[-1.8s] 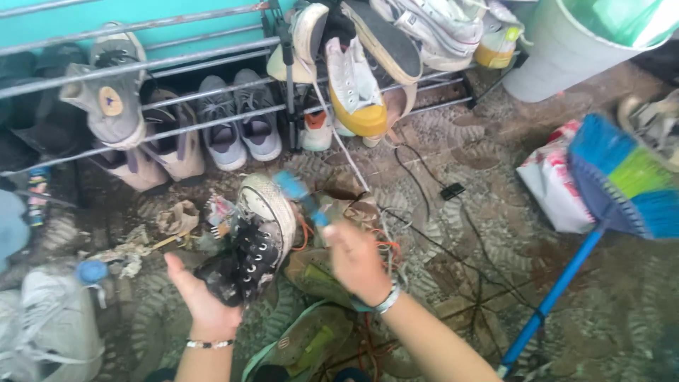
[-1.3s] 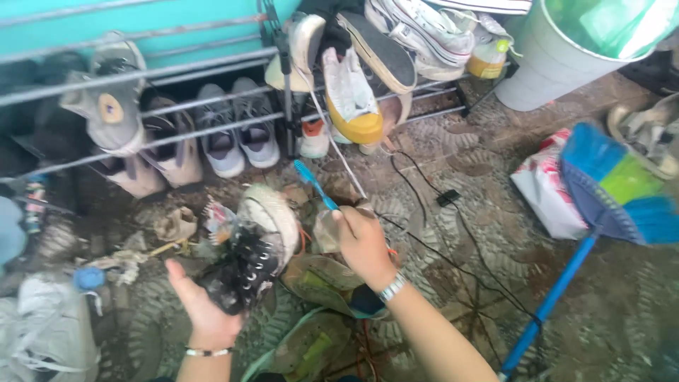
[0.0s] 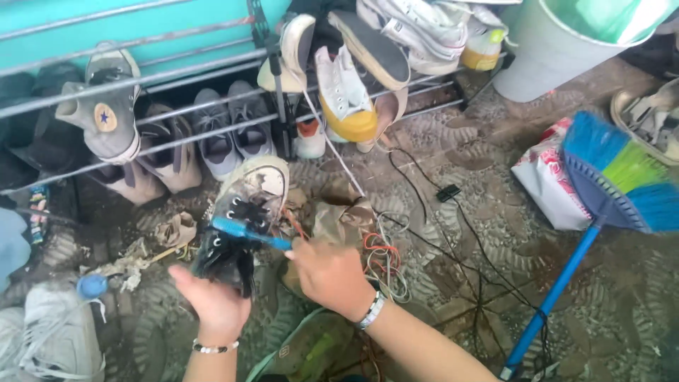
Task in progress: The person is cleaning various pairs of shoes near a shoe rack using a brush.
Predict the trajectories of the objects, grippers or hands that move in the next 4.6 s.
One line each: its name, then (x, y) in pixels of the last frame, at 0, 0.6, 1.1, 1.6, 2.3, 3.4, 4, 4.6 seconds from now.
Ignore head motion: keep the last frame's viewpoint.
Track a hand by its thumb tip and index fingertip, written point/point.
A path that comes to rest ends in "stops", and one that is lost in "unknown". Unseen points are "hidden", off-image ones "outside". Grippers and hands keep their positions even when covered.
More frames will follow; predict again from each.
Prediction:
black high-top sneaker: (244, 221) (244, 220) (229, 216) (231, 211) (237, 211) (240, 199) (236, 200) (248, 210)
small blue brush: (258, 236) (272, 234) (279, 256) (277, 241) (291, 214) (301, 188) (291, 252) (377, 142)
left hand: (179, 262)/(222, 229) (150, 256)/(210, 212) (138, 251)/(197, 215) (140, 250)/(183, 208) (137, 241)/(198, 205) (133, 242)/(208, 192) (128, 246)/(198, 197) (164, 265)/(230, 218)
right hand: (305, 246)/(303, 241) (307, 262)/(301, 258) (317, 268)/(317, 266) (314, 266)/(315, 266) (321, 247)/(327, 252) (326, 231)/(327, 224) (318, 273)/(322, 272) (374, 192)/(372, 187)

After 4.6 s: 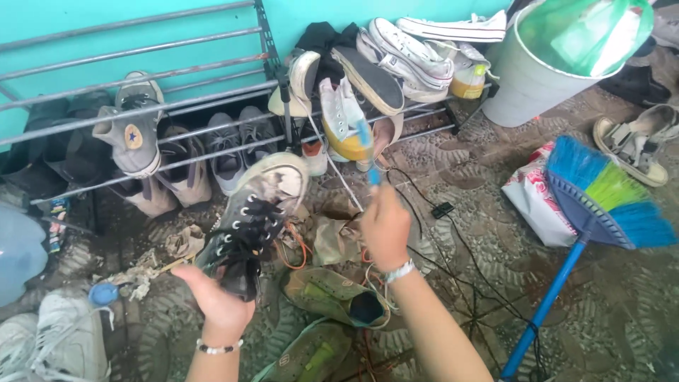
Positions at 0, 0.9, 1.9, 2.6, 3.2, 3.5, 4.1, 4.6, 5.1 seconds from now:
black high-top sneaker: (255, 221) (281, 230) (280, 217) (286, 220) (303, 240) stops
small blue brush: (370, 159) (312, 230) (319, 217) (324, 206) (302, 203) (297, 223) (395, 179) (308, 221) (364, 185)
left hand: (178, 269)/(237, 229) (233, 256)/(277, 236) (213, 240)/(261, 219) (228, 236)/(275, 225) (255, 244)/(299, 237) (257, 242)/(303, 236) (252, 238)/(299, 233) (258, 240)/(307, 237) (238, 239)/(288, 230)
right hand: (369, 204)/(367, 200) (318, 258)/(315, 251) (351, 239)/(345, 226) (356, 230)/(351, 212) (328, 220)/(331, 207) (335, 226)/(327, 204) (376, 204)/(374, 199) (336, 225)/(331, 207) (371, 206)/(370, 199)

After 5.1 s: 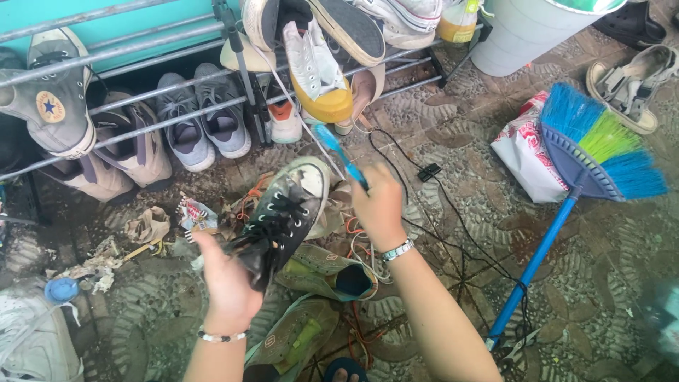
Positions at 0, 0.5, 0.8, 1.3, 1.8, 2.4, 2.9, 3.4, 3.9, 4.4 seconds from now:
black high-top sneaker: (280, 220) (291, 200) (282, 197) (215, 200) (190, 183) (141, 203) (141, 178) (140, 147) (125, 105) (92, 84)
small blue brush: (343, 157) (270, 245) (273, 233) (298, 206) (310, 117) (140, 163) (218, 200) (155, 199) (161, 146) (157, 113)
left hand: (197, 232)/(258, 214) (194, 230)/(260, 212) (196, 235)/(255, 225) (211, 228)/(239, 212) (251, 229)/(230, 170) (161, 258)/(175, 223) (137, 206)/(167, 184) (95, 130)/(115, 117) (119, 114)/(133, 106) (63, 134)/(52, 104)
right hand: (352, 182)/(351, 173) (291, 241)/(287, 224) (302, 238)/(304, 223) (292, 224)/(294, 227) (299, 167)/(295, 161) (173, 198)/(198, 213) (228, 231)/(225, 253) (105, 236)/(152, 210) (118, 171)/(147, 155) (129, 135)/(142, 117)

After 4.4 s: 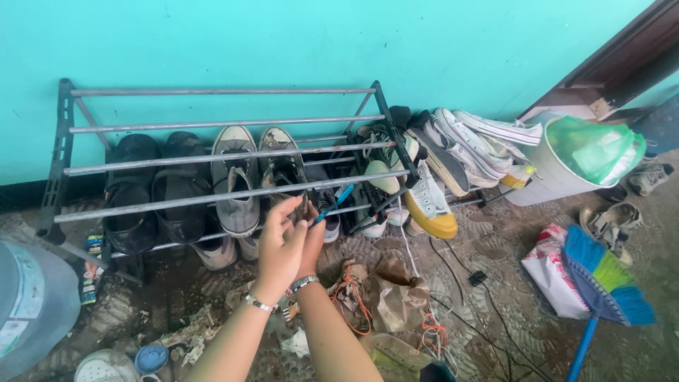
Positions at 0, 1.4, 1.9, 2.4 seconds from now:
small blue brush: (333, 206) outside outside hidden
white lace-up sneaker: (106, 367) (106, 367) outside outside
left hand: (306, 224)/(299, 200) outside outside outside
right hand: (297, 216)/(305, 203) outside outside outside

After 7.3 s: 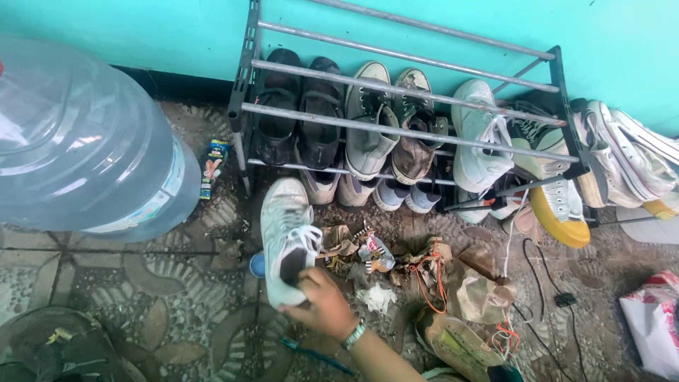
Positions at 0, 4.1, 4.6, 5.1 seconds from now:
white lace-up sneaker: (289, 242) (277, 180) stops
right hand: (282, 312)/(297, 291) (343, 202)/(379, 176) (284, 252)/(284, 232) outside/(302, 340)

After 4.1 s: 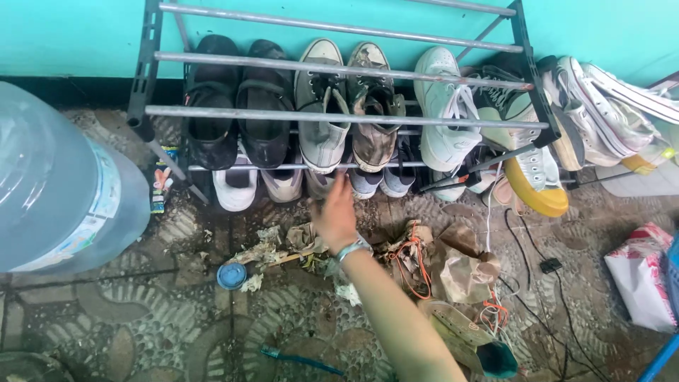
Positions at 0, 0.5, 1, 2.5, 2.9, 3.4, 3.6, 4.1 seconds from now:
right hand: (310, 202)/(344, 170) (246, 269)/(243, 247) outside/(278, 359) outside/(378, 370) (478, 337)/(474, 324) (444, 362)/(438, 351) outside/(400, 371) outside

